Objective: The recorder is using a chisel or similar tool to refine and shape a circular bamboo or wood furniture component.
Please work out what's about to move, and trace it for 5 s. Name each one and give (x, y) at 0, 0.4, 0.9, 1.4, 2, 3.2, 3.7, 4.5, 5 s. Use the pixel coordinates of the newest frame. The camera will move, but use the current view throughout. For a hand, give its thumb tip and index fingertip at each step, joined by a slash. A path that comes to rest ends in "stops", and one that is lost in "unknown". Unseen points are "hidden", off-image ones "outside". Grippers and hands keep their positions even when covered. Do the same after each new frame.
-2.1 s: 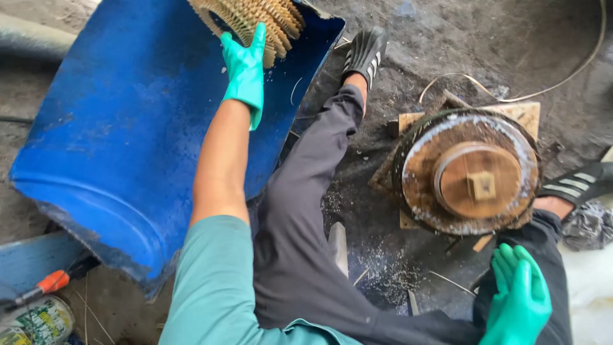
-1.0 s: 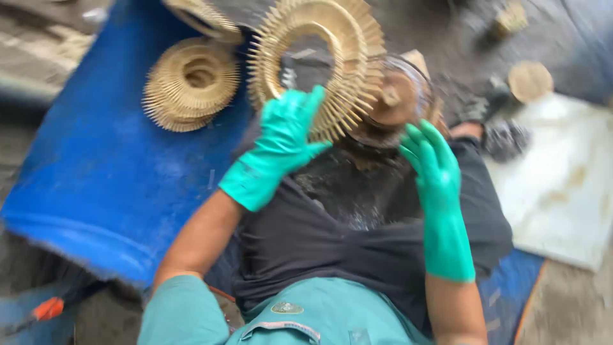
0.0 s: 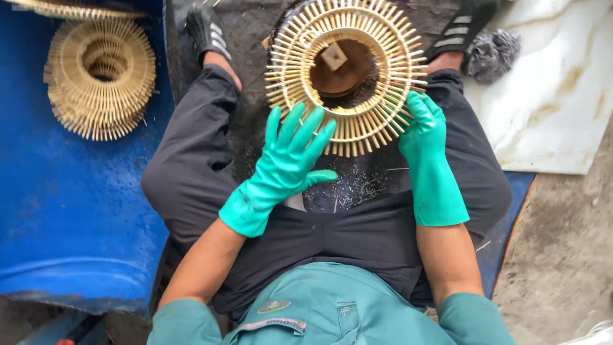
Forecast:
spoked bamboo ring: (345, 75) (351, 62) (235, 49) (221, 57) (300, 69) (359, 108) (355, 110) (355, 117) (357, 117)
long dark metal blade: hidden hidden (400, 76) (401, 72) (566, 139) (460, 138) (454, 130) stops
left hand: (331, 162)/(322, 113) (303, 113)/(321, 95) (208, 120)/(197, 109) (190, 127)/(193, 114) (249, 113)/(247, 101) (275, 106)/(277, 95) (255, 96)/(265, 98) (256, 97)/(262, 96) (257, 95)/(261, 107)
right hand: (412, 94)/(402, 86) (430, 82)/(418, 76) (375, 130)/(388, 137) (383, 126)/(384, 124) (493, 194)/(480, 171) (438, 123)/(439, 117) (429, 115)/(433, 110) (429, 122)/(432, 117) (429, 123)/(433, 115)

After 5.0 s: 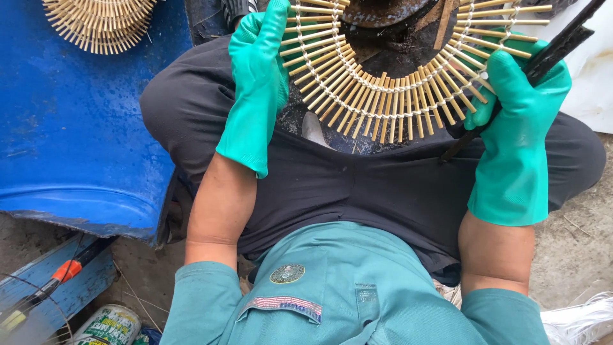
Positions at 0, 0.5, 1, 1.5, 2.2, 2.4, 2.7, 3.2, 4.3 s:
spoked bamboo ring: (402, 48) (398, 49) (404, 46) (394, 8) (378, 13) (374, 11) (375, 16) (374, 10) (369, 21)
long dark metal blade: (527, 77) (523, 77) (526, 79) (567, 74) (454, 120) (457, 123) (444, 152) (444, 126) (445, 164)
left hand: (275, 12)/(279, 30) (273, 12)/(278, 22) (277, 5)/(283, 27) (312, 20)/outside (310, 3)/outside outside outside (336, 23)/outside (320, 16)/outside
right hand: (499, 59)/(505, 50) (498, 60)/(505, 50) (504, 55)/(509, 48) outside/(570, 36) (458, 122)/(463, 65) (466, 106)/(458, 61) (445, 117)/(435, 77) (451, 126)/(436, 80) (441, 125)/(434, 81)

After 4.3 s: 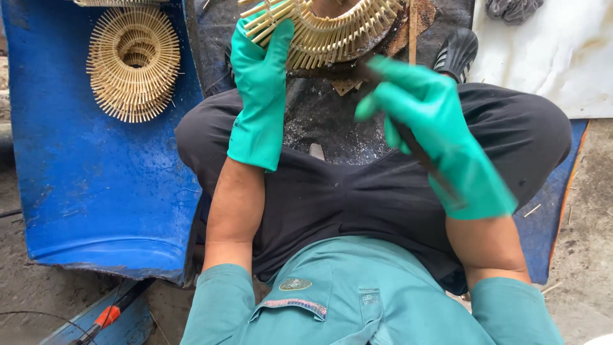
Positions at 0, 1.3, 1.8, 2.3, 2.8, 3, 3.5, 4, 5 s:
spoked bamboo ring: (324, 29) (325, 32) (322, 34) (328, 38) (315, 41) (314, 40) (317, 40) (325, 42) (325, 44)
long dark metal blade: (402, 125) (393, 120) (397, 103) (386, 108) (376, 109) (375, 110) (391, 111) (380, 109) (372, 107)
left hand: (284, 31)/(270, 12) (283, 32)/(269, 12) (283, 32)/(269, 15) (287, 38)/(274, 14) (277, 32)/(263, 16) (278, 33)/(265, 17) (278, 36)/(264, 18) (275, 35)/(263, 15) (272, 39)/(261, 22)
right hand: (386, 89)/(377, 59) (379, 98)/(364, 71) (393, 82)/(385, 52) (381, 102)/(367, 74) (376, 103)/(363, 76) (374, 103)/(361, 75) (380, 93)/(370, 65) (377, 102)/(362, 78) (374, 101)/(359, 76)

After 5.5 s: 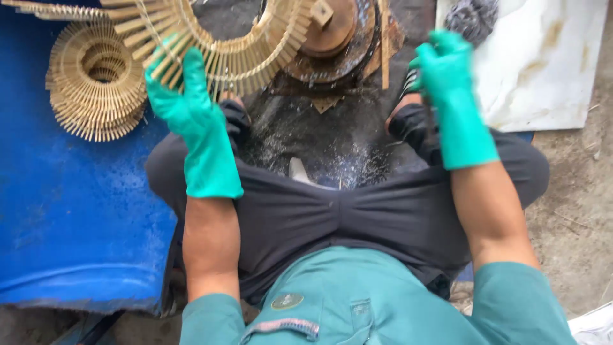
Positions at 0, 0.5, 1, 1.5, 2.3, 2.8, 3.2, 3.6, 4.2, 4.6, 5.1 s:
spoked bamboo ring: (216, 34) (222, 9) (319, 32) (315, 39) (315, 37) (320, 38) (318, 29) stops
long dark metal blade: (429, 86) (388, 37) (391, 21) outside stops
left hand: (194, 58)/(176, 50) (203, 54)/(184, 46) (296, 91)/(303, 71) (262, 58)/(242, 41) (263, 53)/(241, 45) (309, 36)/(287, 2) (344, 50)/outside (337, 59)/(318, 1) (335, 69)/(347, 19) (323, 69)/(347, 30) (336, 68)/(348, 16)
right hand: (420, 49)/(424, 35) (383, 48)/(400, 33) outside/(390, 14) (374, 12)/(380, 21) (365, 21)/(380, 17) (366, 22)/(385, 20) (366, 24)/(380, 23) (373, 31)/(386, 48) (365, 21)/(387, 26) (371, 31)/(390, 42) (365, 24)/(385, 27)

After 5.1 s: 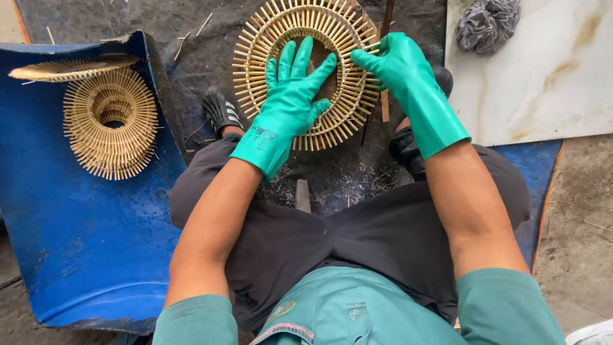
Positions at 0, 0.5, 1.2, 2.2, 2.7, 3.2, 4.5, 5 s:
left hand: (328, 105)/(333, 56) (326, 106)/(341, 63) (328, 107)/(334, 62) (330, 105)/(339, 62) (331, 105)/(333, 52) (334, 109)/(327, 47) (276, 47)/(254, 10) (273, 74)/(239, 51)
right hand: (353, 58)/(376, 55) (356, 60)/(392, 53) (355, 63)/(375, 64) (358, 62)/(389, 52) (359, 61)/(364, 66) (361, 60)/(371, 67) (356, 69)/(385, 52) (355, 64)/(383, 46)

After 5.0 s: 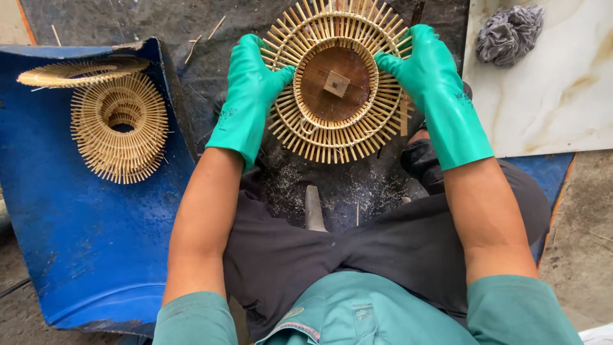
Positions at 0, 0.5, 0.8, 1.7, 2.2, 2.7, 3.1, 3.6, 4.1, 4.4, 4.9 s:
spoked bamboo ring: (336, 81) (328, 76) (326, 77) (321, 74) (324, 76) (321, 74) (324, 76) (322, 72) stops
long dark metal blade: (417, 17) (417, 17) (417, 17) (417, 17) (424, 108) (408, 154) (401, 157) (417, 177) (416, 176) (424, 176) (404, 162)
left hand: (294, 72)/(261, 48) (314, 75)/(280, 38) (338, 111)/(313, 54) (332, 112)/(314, 54) (334, 109)/(319, 51) (335, 105)/(314, 47) (335, 104)/(316, 47) (334, 103)/(312, 45) (333, 100)/(312, 42) (331, 103)/(318, 44) (332, 104)/(329, 46)
right hand: (379, 63)/(408, 45) (410, 47)/(414, 58) (403, 75)/(391, 80) (396, 70)/(383, 77) (413, 84)/(418, 84) (392, 142)/(394, 122) (387, 140)/(388, 122) (398, 159)/(396, 144) (401, 155)/(399, 141) (404, 151)/(403, 134) (385, 144)/(383, 129)

